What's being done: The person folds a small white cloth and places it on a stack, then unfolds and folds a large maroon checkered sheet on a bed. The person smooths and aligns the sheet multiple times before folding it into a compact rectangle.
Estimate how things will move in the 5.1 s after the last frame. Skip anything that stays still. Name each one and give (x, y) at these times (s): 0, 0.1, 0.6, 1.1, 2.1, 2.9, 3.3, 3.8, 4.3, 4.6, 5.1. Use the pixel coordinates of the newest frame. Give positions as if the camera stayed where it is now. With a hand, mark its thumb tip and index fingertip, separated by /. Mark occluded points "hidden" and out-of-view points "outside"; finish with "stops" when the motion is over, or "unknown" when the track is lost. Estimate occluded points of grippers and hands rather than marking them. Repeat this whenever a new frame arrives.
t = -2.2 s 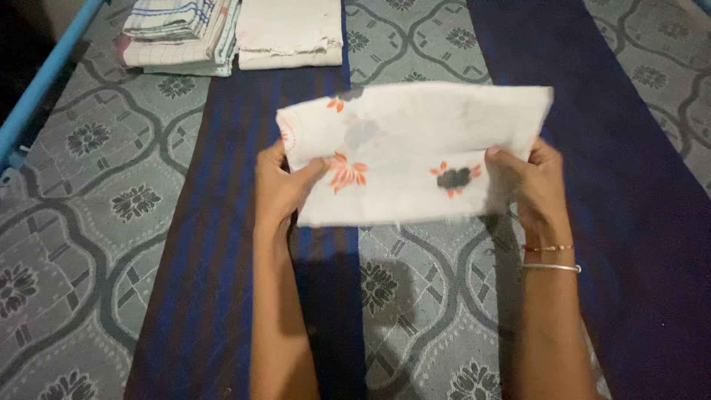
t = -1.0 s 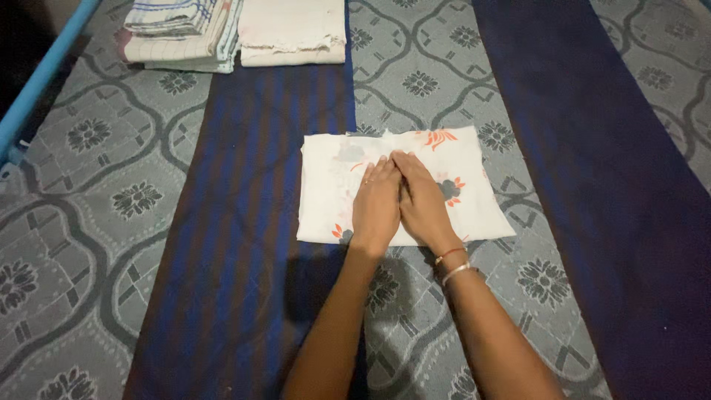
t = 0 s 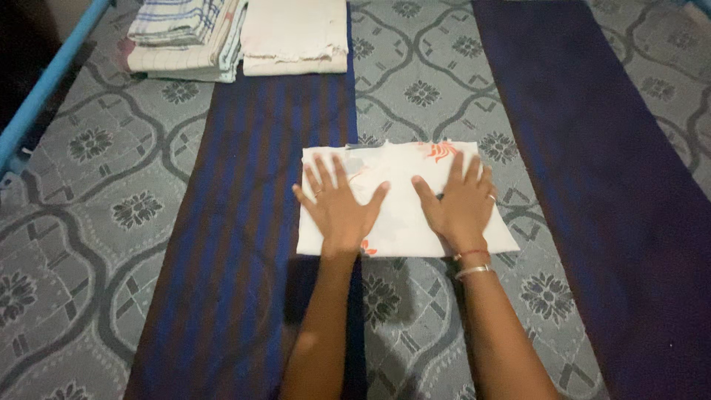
small white floral cloth: (400, 200) (399, 199) (412, 195) (364, 130) (280, 25) (52, 207) stops
left hand: (388, 185)/(330, 153) (364, 185)/(304, 162) (348, 191)/(330, 187) (298, 147)/(294, 121) (306, 84)/(292, 84) (292, 240)/(270, 210) outside/(34, 397) outside outside outside outside
right hand: (413, 181)/(463, 151) (429, 186)/(486, 161) (484, 197)/(484, 198) (471, 132)/(467, 110) (346, 98)/(351, 85) (297, 240)/(296, 205) outside/(60, 373) outside outside outside outside

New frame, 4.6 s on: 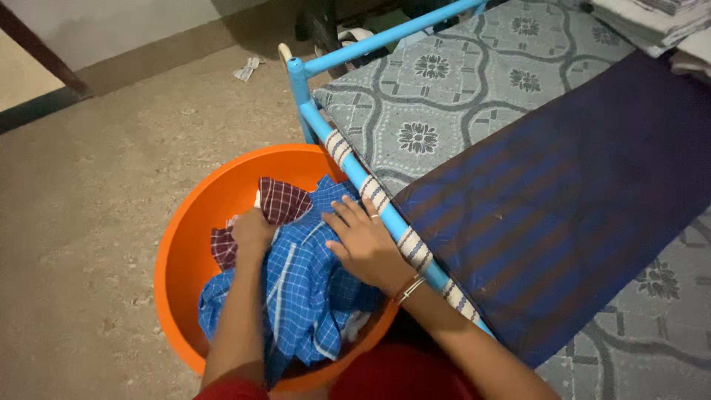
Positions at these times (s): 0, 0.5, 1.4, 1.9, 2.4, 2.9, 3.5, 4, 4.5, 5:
maroon checkered sheet: (264, 217) (272, 239) (254, 232) (334, 285) (314, 244) (493, 214) outside outside outside outside
left hand: (276, 224)/(258, 218) (333, 248)/(328, 247) (258, 167)/(263, 180) (331, 196)/(333, 207) (165, 188)/(159, 198) (277, 85)/(288, 98) outside (671, 127)/(674, 141) outside/(688, 257) (647, 226)/(632, 218)
right hand: (329, 243)/(327, 212) (338, 244)/(337, 223) (330, 212)/(322, 185) (344, 211)/(339, 223) (426, 165)/(426, 167) outside/(693, 154) unknown

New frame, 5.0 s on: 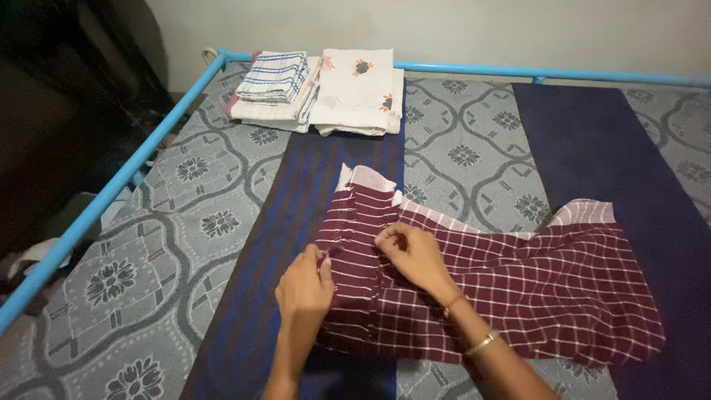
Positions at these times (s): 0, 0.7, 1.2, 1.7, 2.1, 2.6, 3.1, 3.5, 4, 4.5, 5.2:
maroon checkered sheet: (478, 289) (467, 281) (461, 260) (443, 254) (448, 260) (443, 224) (456, 232) (452, 243) (426, 295) (398, 293) (347, 245)
left hand: (325, 260)/(317, 260) (263, 255)/(268, 246) (192, 226)/(204, 213) (251, 206)/(231, 202) (444, 279)/(433, 236) (310, 217)/(301, 205) (382, 257)/(370, 258) (365, 254)/(383, 273) (341, 318)/(353, 290) (262, 313)/(252, 294) (309, 357)/(301, 330)
right hand: (377, 242)/(381, 244) (393, 221)/(401, 233) (601, 207)/(606, 217) (665, 217)/(702, 225) (494, 241)/(485, 224) outside (486, 290)/(485, 256) (629, 222)/(616, 217) (486, 216)/(484, 207) (279, 256)/(283, 218) (285, 99)/(275, 79)

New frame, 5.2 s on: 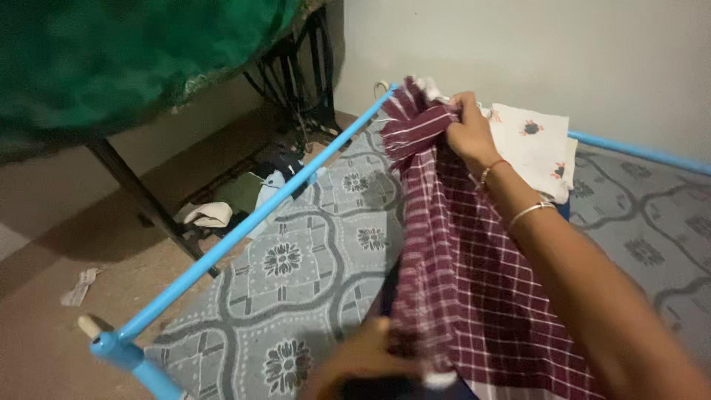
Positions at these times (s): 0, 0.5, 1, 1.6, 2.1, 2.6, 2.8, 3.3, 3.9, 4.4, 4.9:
maroon checkered sheet: (483, 278) (380, 254) (348, 260) (384, 282) (418, 275) (452, 246) (452, 256) (469, 262) (467, 264) (466, 268) (494, 256)
left hand: (423, 369)/(410, 340) (221, 254)/(206, 244) (159, 243)/(142, 247) (370, 194)/(363, 178) (392, 172)/(399, 157) (407, 107)/(405, 99) (432, 139)/(432, 105) (538, 261)/(550, 221) (558, 301)/(566, 249) (555, 287)/(563, 239) (646, 358)/(651, 325)
right hand: (457, 126)/(453, 107) (399, 110)/(395, 91) (361, 171)/(335, 126) (424, 248)/(421, 237) (577, 310)/(586, 297) (677, 191)/(682, 196) (632, 186)/(656, 157) (591, 332)/(603, 292) (617, 347)/(642, 314) (627, 356)/(648, 320) outside

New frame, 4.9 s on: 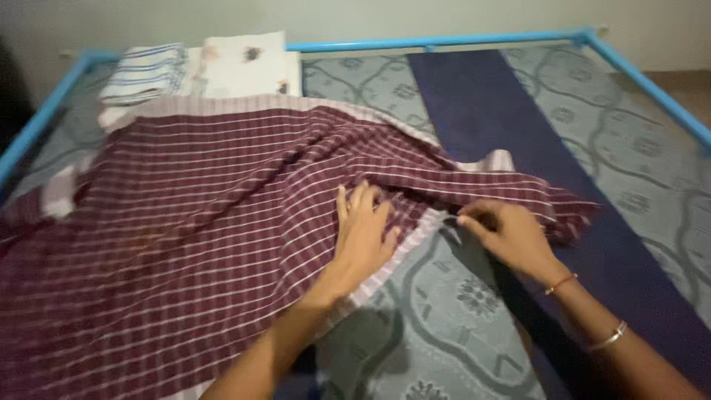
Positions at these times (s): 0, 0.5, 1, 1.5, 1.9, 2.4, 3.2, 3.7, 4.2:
maroon checkered sheet: (267, 217) (271, 218) (319, 234) (340, 237) (344, 248) (374, 255) (402, 224) (400, 249) (332, 249)
left hand: (398, 231)/(391, 205) (424, 237)/(435, 226) (503, 335)/(514, 342) (521, 191)/(537, 166) (518, 265)/(514, 259) (527, 182)/(513, 182) (638, 113)/(641, 80) (494, 207)/(524, 177) (251, 193)/(248, 170)
right hand: (464, 221)/(467, 212) (547, 241)/(536, 208) (670, 218)/(648, 198) (610, 228)/(612, 208) (601, 237)/(597, 220) (601, 340)/(637, 285) outside (605, 235)/(620, 205) (396, 218)/(393, 200)

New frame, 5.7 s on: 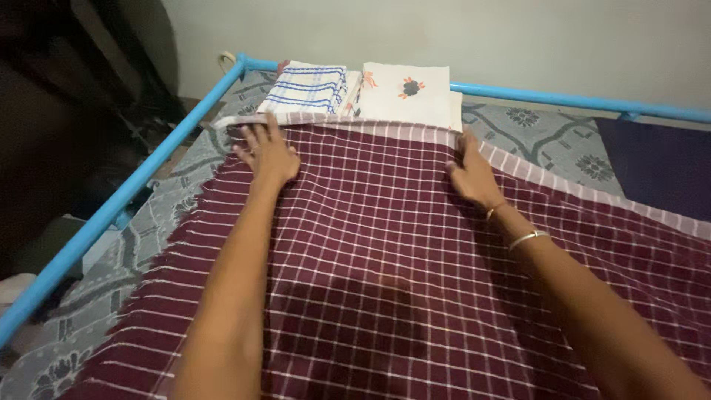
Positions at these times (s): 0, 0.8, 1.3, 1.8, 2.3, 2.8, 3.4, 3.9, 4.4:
maroon checkered sheet: (433, 267) (438, 300) (438, 300) (447, 318) (432, 329) (429, 391) outside outside (461, 384)
left hand: (291, 149)/(258, 105) (247, 287)/(219, 256) (113, 379)/(68, 356) outside (50, 393)/outside outside outside (303, 359)/(257, 310) outside/(470, 330)
right hand: (449, 162)/(467, 126) outside/(356, 335) outside outside outside outside outside outside outside/(584, 395)

